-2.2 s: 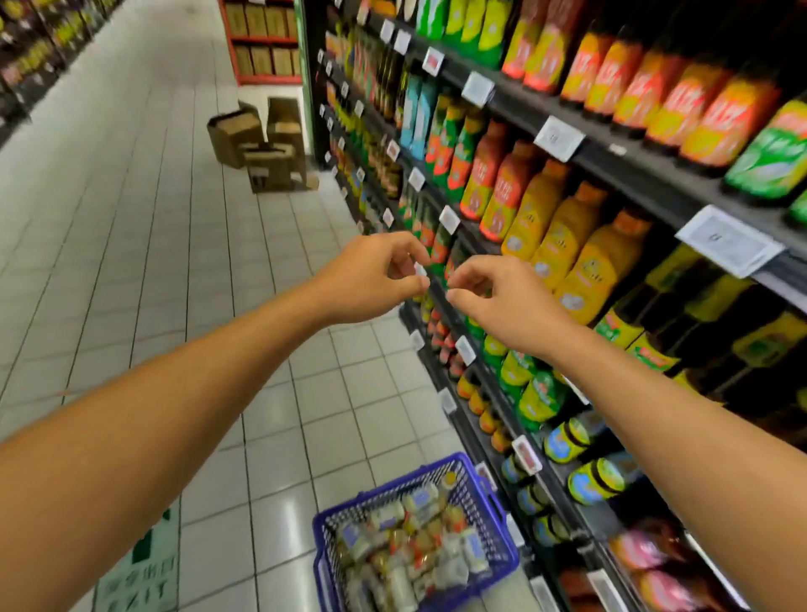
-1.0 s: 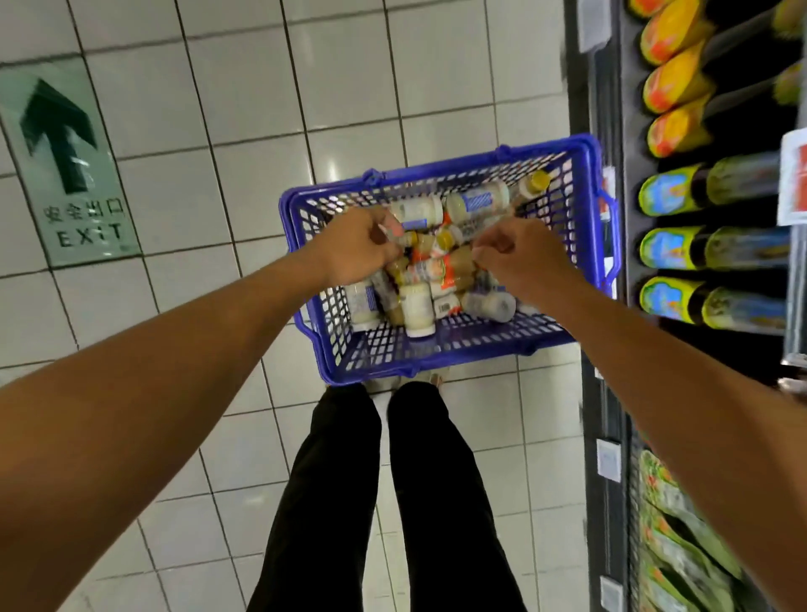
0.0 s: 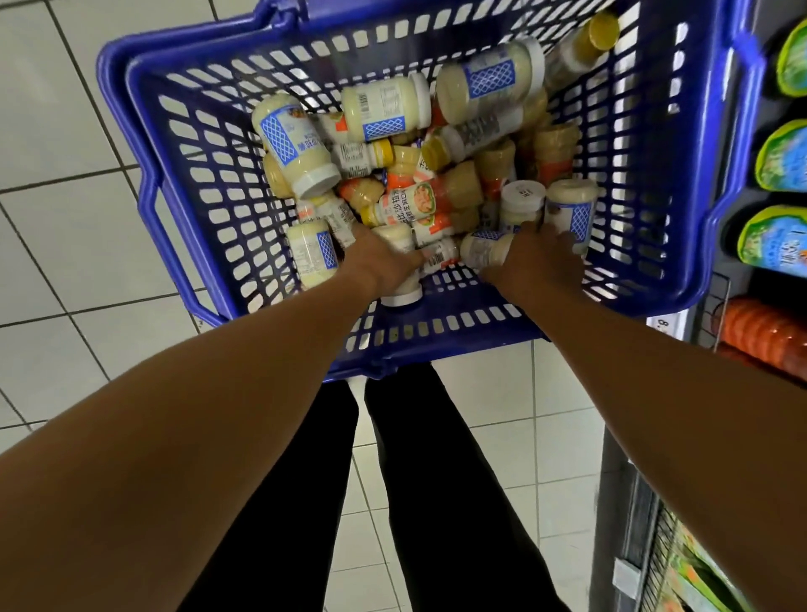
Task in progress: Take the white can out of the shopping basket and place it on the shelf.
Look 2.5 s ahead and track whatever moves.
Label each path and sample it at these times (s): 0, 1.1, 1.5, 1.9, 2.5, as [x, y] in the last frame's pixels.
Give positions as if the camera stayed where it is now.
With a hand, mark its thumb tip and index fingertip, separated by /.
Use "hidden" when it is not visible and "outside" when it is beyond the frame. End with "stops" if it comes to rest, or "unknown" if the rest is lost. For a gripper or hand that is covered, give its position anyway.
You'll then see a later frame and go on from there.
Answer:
white mayonnaise jar with blue label: [398, 264] [464, 31] hidden hidden hidden
white mayonnaise jar with blue label: [492, 251] outside hidden hidden hidden
left hand: [432, 245]/[367, 228] outside unknown
right hand: [481, 273]/[525, 234] outside unknown

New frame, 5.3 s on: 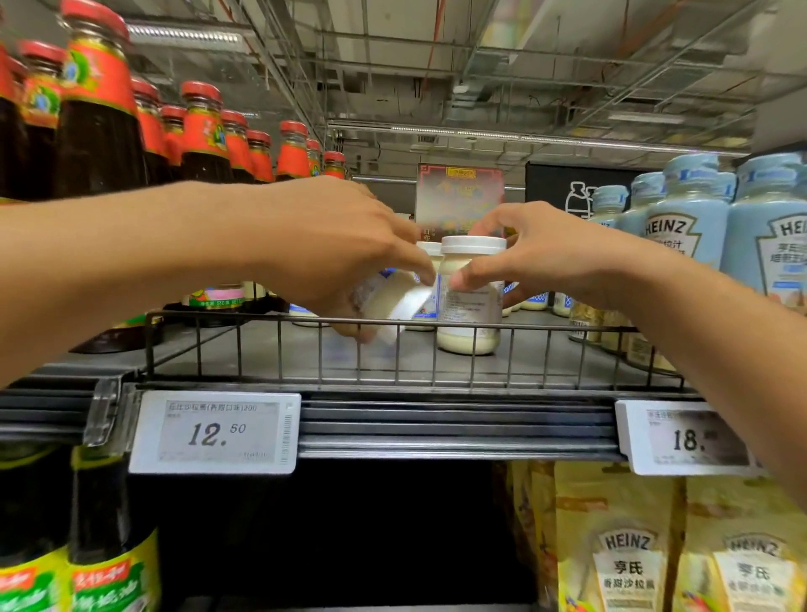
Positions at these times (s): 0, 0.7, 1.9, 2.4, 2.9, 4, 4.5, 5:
white mayonnaise jar with blue label: [388, 299] [354, 292] [356, 293] [349, 290] [299, 285] [299, 284] [284, 285] [284, 285]
white mayonnaise jar with blue label: [472, 294] [470, 295] [471, 297] [517, 296] [452, 291] [357, 286] [347, 287] [347, 287]
left hand: [397, 323]/[421, 279] [375, 266]/[374, 260] [394, 243]/[392, 238] [382, 266]/[367, 246] [308, 263]/[322, 243] [303, 270]/[321, 235] [292, 226]/[300, 191] outside
right hand: [447, 283]/[464, 264] [445, 281]/[461, 256] [462, 234]/[442, 239] [486, 255]/[519, 264] [452, 296]/[451, 270] [353, 287]/[357, 248] [325, 209]/[348, 193] outside/[49, 289]

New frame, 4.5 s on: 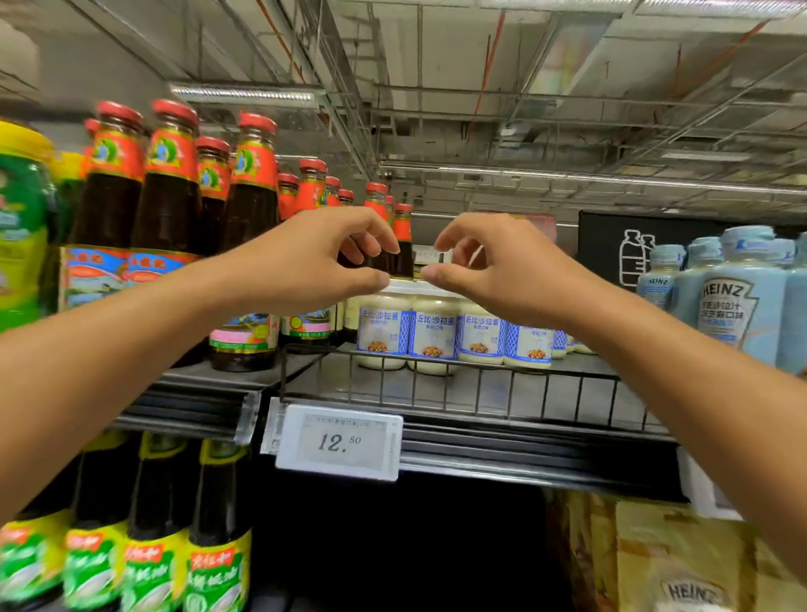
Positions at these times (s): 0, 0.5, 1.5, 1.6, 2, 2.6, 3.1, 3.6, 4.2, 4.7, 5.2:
left hand: [394, 280]/[401, 253] [281, 399]/[283, 342] unknown
right hand: [419, 268]/[434, 253] [280, 354]/[300, 337] unknown

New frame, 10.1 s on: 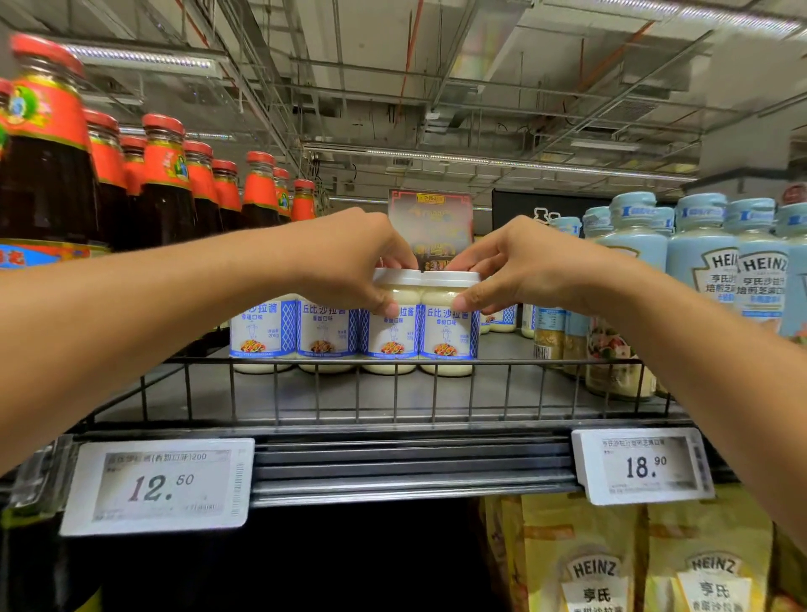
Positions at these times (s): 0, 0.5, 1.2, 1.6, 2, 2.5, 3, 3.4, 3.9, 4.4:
white mayonnaise jar with blue label: [449, 323] [448, 323] [468, 331] stops
left hand: [402, 313]/[418, 276] [402, 311]/[415, 258] [411, 277]/[410, 234] [199, 592]/[209, 489] unknown
right hand: [453, 311]/[446, 282] [446, 306]/[445, 266] [416, 283]/[416, 257] [246, 522]/[242, 475] unknown

